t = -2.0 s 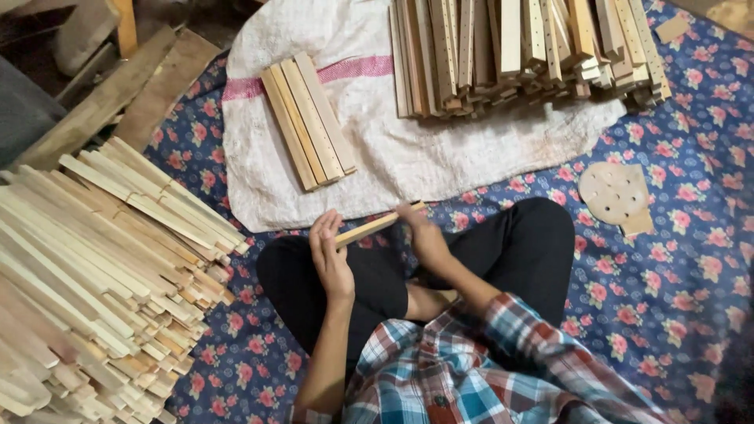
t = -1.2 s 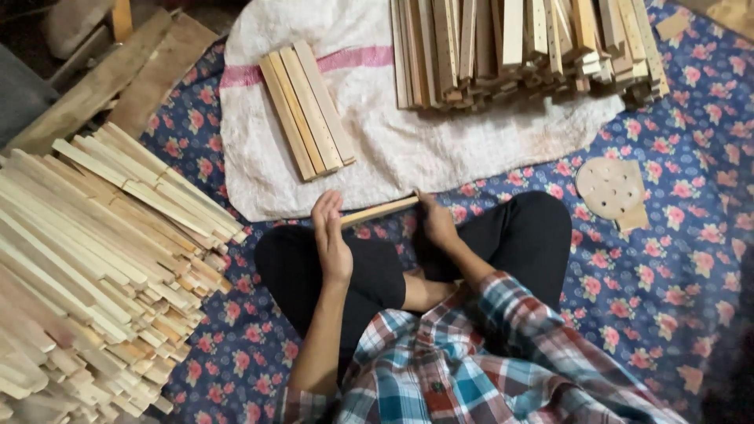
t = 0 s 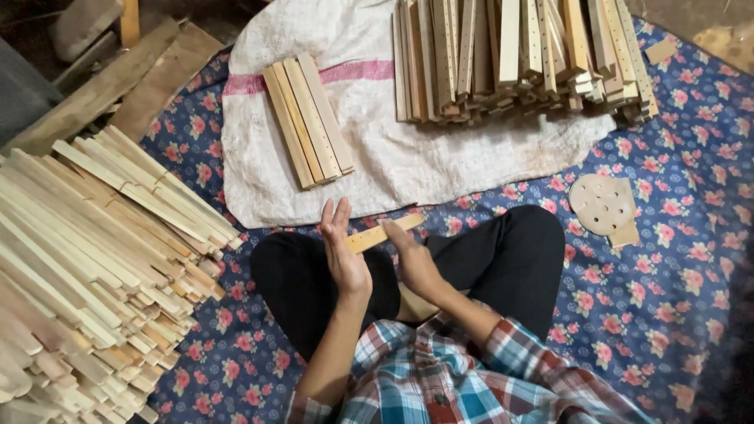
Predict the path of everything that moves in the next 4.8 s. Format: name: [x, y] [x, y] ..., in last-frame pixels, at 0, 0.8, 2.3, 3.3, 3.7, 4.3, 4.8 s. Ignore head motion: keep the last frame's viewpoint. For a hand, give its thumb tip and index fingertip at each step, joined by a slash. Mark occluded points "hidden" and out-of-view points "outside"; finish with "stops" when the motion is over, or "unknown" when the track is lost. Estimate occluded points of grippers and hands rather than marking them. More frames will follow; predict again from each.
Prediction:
orange-tan wooden slat with holes: [382, 233] [383, 234] [386, 241] [395, 253] [343, 115] [330, 104] [328, 98]
small folded piece of sandpaper: [388, 224] [368, 231] [382, 241] [415, 283] [359, 144] [346, 146] [362, 152]
left hand: [324, 225]/[324, 198] [326, 228]/[330, 196] [345, 231]/[346, 207] [386, 325]/[386, 284] [371, 171]/[352, 153] [362, 170]/[353, 157] [364, 181]/[355, 159]
right hand: [399, 249]/[381, 220] [377, 258]/[360, 226] [393, 269]/[379, 237] [401, 265]/[398, 280] [349, 134]/[353, 130] [340, 136]/[347, 124] [357, 139]/[358, 132]

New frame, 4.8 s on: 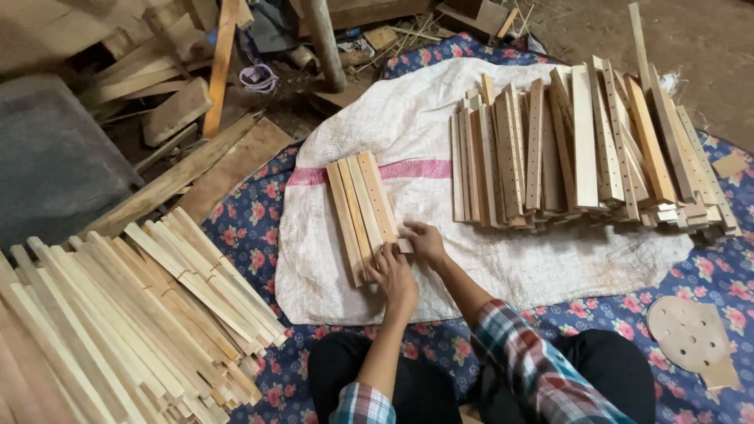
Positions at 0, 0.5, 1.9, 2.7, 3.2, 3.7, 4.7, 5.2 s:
pale wooden slat with holes: hidden hidden [467, 325] [462, 324] [458, 328] [450, 326] [444, 324] [452, 323]
small folded piece of sandpaper: [404, 245] [502, 235] [448, 331] [450, 325] [460, 332] [465, 303] [468, 303] [443, 310]
left hand: [407, 278]/[398, 254] [492, 216]/[491, 207] [440, 344]/[441, 325] [422, 323]/[435, 308] [425, 324]/[439, 311] [417, 327]/[421, 305] [405, 325]/[409, 301] [408, 324]/[411, 298]
right hand: [400, 232]/[401, 224] [505, 220]/[509, 223] [449, 339]/[445, 323] [443, 340]/[457, 307] [447, 333]/[454, 324] [461, 337]/[454, 299] [470, 329]/[458, 295] [446, 340]/[427, 314]

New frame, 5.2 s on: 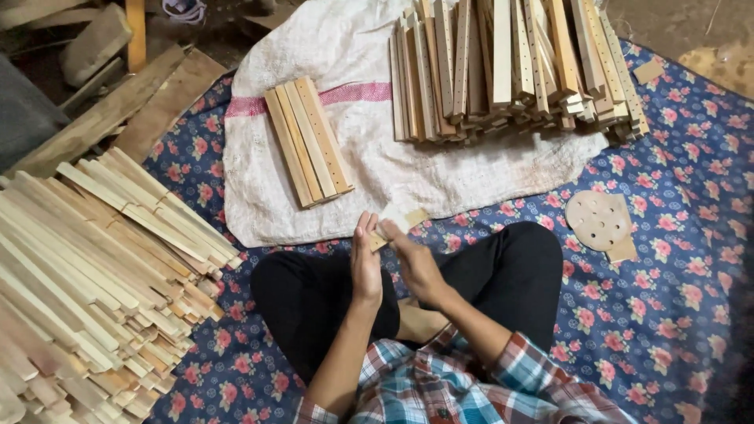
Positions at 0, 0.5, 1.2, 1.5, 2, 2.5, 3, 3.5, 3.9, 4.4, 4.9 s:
small folded piece of sandpaper: [394, 220] [411, 215] [398, 222] [384, 229] [420, 216] [420, 217] [395, 224] [416, 213] [424, 216] [401, 219] [420, 218]
left hand: [358, 230]/[363, 212] [357, 230]/[358, 213] [349, 234]/[360, 212] [364, 236]/[367, 214] [353, 235]/[357, 217] [351, 231]/[361, 215] [354, 227]/[363, 210] [361, 223]/[361, 206] [377, 226]/[361, 211] [378, 239]/[378, 214] [397, 236]/[385, 208]
right hand: [396, 246]/[379, 226] [405, 235]/[399, 226] [399, 245]/[385, 234] [383, 253]/[369, 239] [414, 230]/[408, 209] [418, 227]/[412, 211] [398, 245]/[386, 228] [415, 216]/[413, 220] [425, 233]/[422, 226] [407, 243]/[396, 225] [423, 224]/[416, 220]

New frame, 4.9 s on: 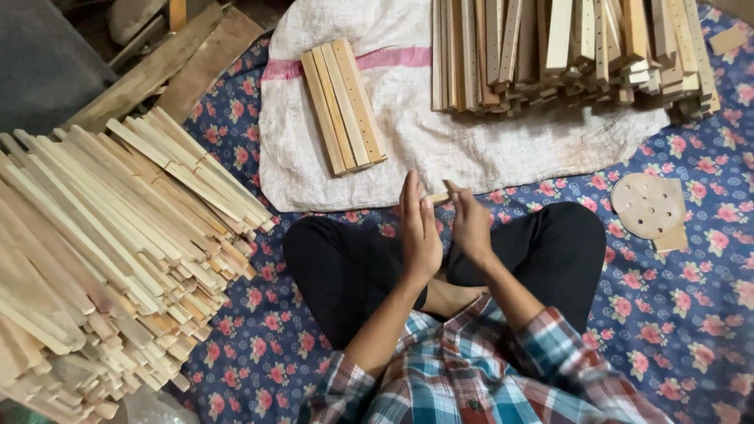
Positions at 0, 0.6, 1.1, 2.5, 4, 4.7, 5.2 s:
pale wooden slat with holes: [437, 198] [439, 199] [425, 203] [433, 196] [430, 217] stops
small folded piece of sandpaper: [450, 188] [457, 187] [437, 187] [466, 185] [437, 210] [466, 197] [460, 198]
left hand: [427, 203]/[417, 174] [421, 205]/[410, 177] [396, 210]/[388, 187] [403, 198]/[408, 177] [375, 212]/[387, 185] [386, 208]/[387, 187] [395, 209]/[384, 187]
right hand: [453, 194]/[446, 190] [460, 191]/[455, 192] [435, 205]/[425, 191] [470, 189]/[466, 185] [434, 229]/[427, 226] [464, 203]/[461, 199] [456, 204]/[453, 200]

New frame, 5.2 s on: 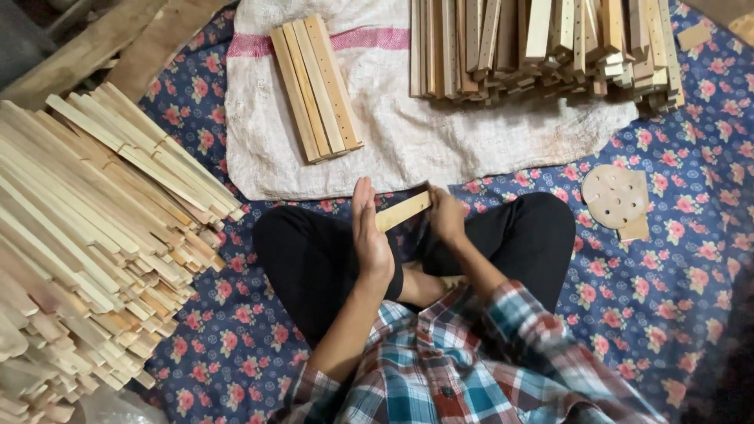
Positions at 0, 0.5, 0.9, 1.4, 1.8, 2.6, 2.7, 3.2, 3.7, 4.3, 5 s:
pale wooden slat with holes: [403, 211] [406, 208] [403, 206] [406, 204] [410, 202] [409, 206] [414, 204] [414, 202] [403, 197] [400, 192] [392, 185]
small folded piece of sandpaper: [435, 188] [398, 201] [399, 197] [389, 203] [397, 196] [430, 192] [406, 184] [401, 186] [436, 183] [427, 175] [413, 176]
left hand: [369, 201]/[358, 178] [361, 201]/[351, 185] [362, 206]/[349, 186] [365, 206]/[353, 187] [387, 206]/[348, 187] [402, 216]/[385, 192] [400, 218]/[380, 190] [397, 219]/[377, 191] [384, 215]/[381, 199] [383, 208]/[380, 191] [375, 195]/[367, 162]
right hand: [431, 195]/[427, 190] [400, 230]/[389, 207] [402, 226]/[391, 204] [395, 230]/[383, 208] [401, 223]/[390, 204] [434, 194]/[428, 192] [409, 211]/[394, 196] [414, 213]/[398, 197] [440, 185]/[434, 182] [430, 185]/[423, 179] [419, 191]/[409, 175]

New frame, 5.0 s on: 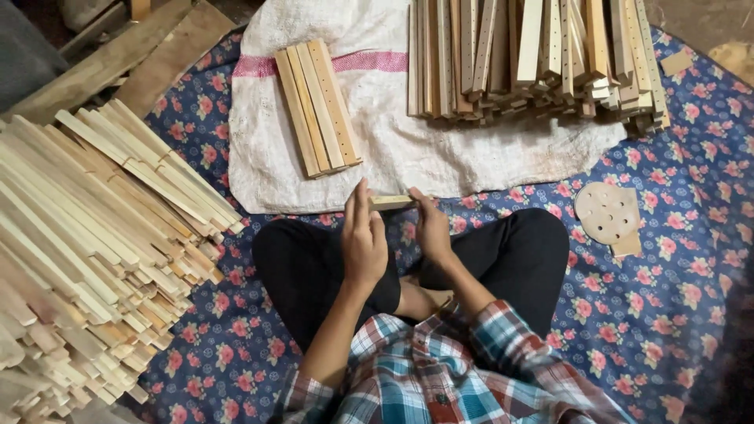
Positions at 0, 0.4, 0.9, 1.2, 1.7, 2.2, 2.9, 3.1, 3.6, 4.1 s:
pale wooden slat with holes: [392, 201] [401, 214] [402, 222] [405, 217] [401, 218] [398, 221] [399, 229] [398, 231] [405, 239] [402, 242]
small folded piece of sandpaper: [413, 192] [387, 210] [404, 209] [395, 212] [433, 202] [426, 206] [408, 210] [404, 216] [403, 227] [413, 224]
left hand: [376, 211]/[368, 179] [365, 216]/[367, 188] [356, 236]/[359, 191] [360, 234]/[359, 190] [368, 225]/[358, 194] [371, 227]/[367, 193] [377, 233]/[376, 199] [381, 234]/[377, 199] [393, 243]/[389, 206] [393, 243]/[384, 207]
right hand: [419, 207]/[410, 191] [396, 233]/[383, 216] [409, 229]/[398, 215] [401, 239]/[388, 217] [432, 215]/[423, 200] [420, 219]/[415, 208] [410, 229]/[407, 228] [407, 230]/[403, 231] [409, 252]/[401, 245] [417, 233]/[413, 235]

